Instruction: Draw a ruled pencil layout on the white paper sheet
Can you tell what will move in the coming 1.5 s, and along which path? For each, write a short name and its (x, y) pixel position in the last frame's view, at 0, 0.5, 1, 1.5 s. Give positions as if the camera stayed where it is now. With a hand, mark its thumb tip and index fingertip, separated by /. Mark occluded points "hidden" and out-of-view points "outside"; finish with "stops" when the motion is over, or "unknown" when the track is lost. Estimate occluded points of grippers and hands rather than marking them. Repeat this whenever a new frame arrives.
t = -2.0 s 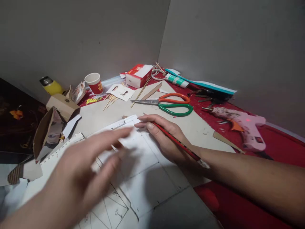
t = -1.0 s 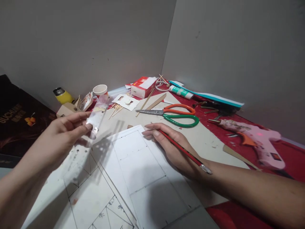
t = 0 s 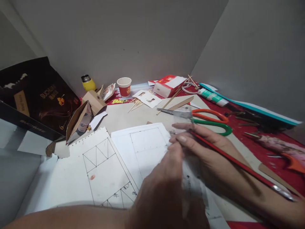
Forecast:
red pencil: (236, 163) outside (269, 192) (157, 168)
clear plastic ruler: (188, 159) (219, 139) (201, 146) (144, 150)
left hand: (198, 199)/(175, 146) outside/(170, 186) outside/(169, 195) outside/(170, 201)
right hand: (175, 134)/(173, 127) (201, 122)/(191, 112) (187, 156)/(177, 131) (134, 158)/(126, 144)

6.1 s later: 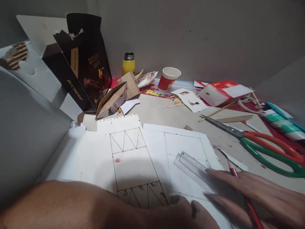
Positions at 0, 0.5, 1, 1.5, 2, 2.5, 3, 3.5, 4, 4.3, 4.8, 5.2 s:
red pencil: (245, 198) (269, 216) outside (274, 221) (273, 225) (271, 228) outside outside (285, 225) (236, 206) (222, 210) (237, 228)
clear plastic ruler: (207, 181) (224, 184) (245, 188) (225, 188) (226, 192) (228, 195) (229, 204) (236, 212) (222, 183) (197, 172) (190, 164) (187, 170)

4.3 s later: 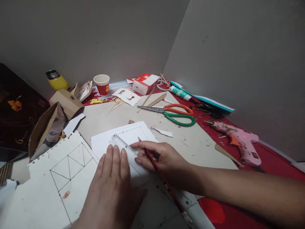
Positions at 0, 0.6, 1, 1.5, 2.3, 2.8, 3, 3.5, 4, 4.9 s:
red pencil: (164, 180) (160, 189) (171, 197) (157, 173) (158, 173) (158, 173) (157, 173) hidden hidden hidden
clear plastic ruler: (141, 165) (136, 160) (136, 168) (137, 166) (138, 165) (139, 166) (138, 166) (139, 166) (139, 165) (141, 164)
left hand: (132, 181)/(125, 153) (136, 181)/(126, 151) (139, 192)/(124, 157) (141, 193)/(127, 155) (141, 190)/(127, 153) (140, 190)/(127, 153) (140, 191)/(127, 154) (140, 190)/(127, 153) (140, 190)/(129, 153) (143, 186)/(130, 152)
right hand: (136, 158)/(128, 151) (145, 182)/(132, 160) (154, 182)/(141, 164) (158, 189)/(142, 174) (159, 191)/(145, 178) (159, 190)/(145, 178) (160, 187)/(145, 178) (160, 186)/(145, 177) (159, 183)/(147, 176) (162, 184)/(148, 176)

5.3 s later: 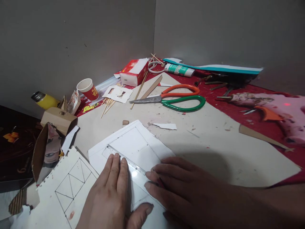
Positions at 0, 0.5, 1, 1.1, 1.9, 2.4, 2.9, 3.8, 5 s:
left hand: (143, 200)/(126, 162) (134, 192)/(123, 159) (135, 193)/(120, 160) (134, 192)/(120, 159) (137, 193)/(120, 159) (136, 193)/(120, 159) (137, 193)/(120, 159) (137, 194)/(121, 159) (134, 192)/(119, 160)
right hand: (162, 201)/(147, 191) (168, 200)/(147, 189) (164, 202)/(147, 191) (163, 203)/(147, 190) (163, 203)/(147, 190) (165, 205)/(147, 189) (165, 207)/(146, 190) (165, 207)/(146, 190) (134, 129)/(140, 132)

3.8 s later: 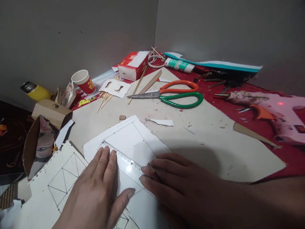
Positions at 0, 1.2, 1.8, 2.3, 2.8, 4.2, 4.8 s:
red pencil: hidden (163, 112) (164, 124) (155, 139) (134, 129) hidden (124, 131)
clear plastic ruler: (134, 170) (136, 171) (136, 171) (137, 171) (136, 171) (133, 176) (134, 174)
left hand: (131, 188)/(116, 154) (128, 186)/(115, 155) (129, 187)/(115, 156) (129, 187)/(116, 155) (128, 187)/(115, 156) (136, 191)/(115, 156) (138, 192)/(117, 155)
right hand: (158, 200)/(140, 184) (130, 124)/(136, 127) (133, 138)/(138, 143) (127, 149)/(126, 153) (115, 141)/(116, 146) unknown

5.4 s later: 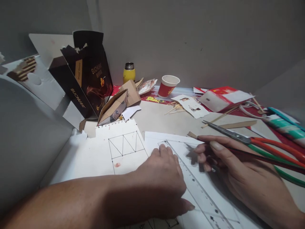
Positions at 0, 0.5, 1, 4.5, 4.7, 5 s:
red pencil: (250, 155) (259, 162) (263, 163) (211, 153) (219, 150) (220, 148)
clear plastic ruler: (194, 186) (198, 192) (209, 199) (186, 136) (188, 129) (180, 125)
left hand: (192, 204)/(175, 156) (190, 191)/(175, 172) (185, 182)/(180, 180) unknown
right hand: (206, 137)/(196, 139) (209, 140)/(200, 142) (209, 139)/(202, 142) (182, 141)/(175, 124) (189, 136)/(181, 119) (188, 134)/(177, 118)

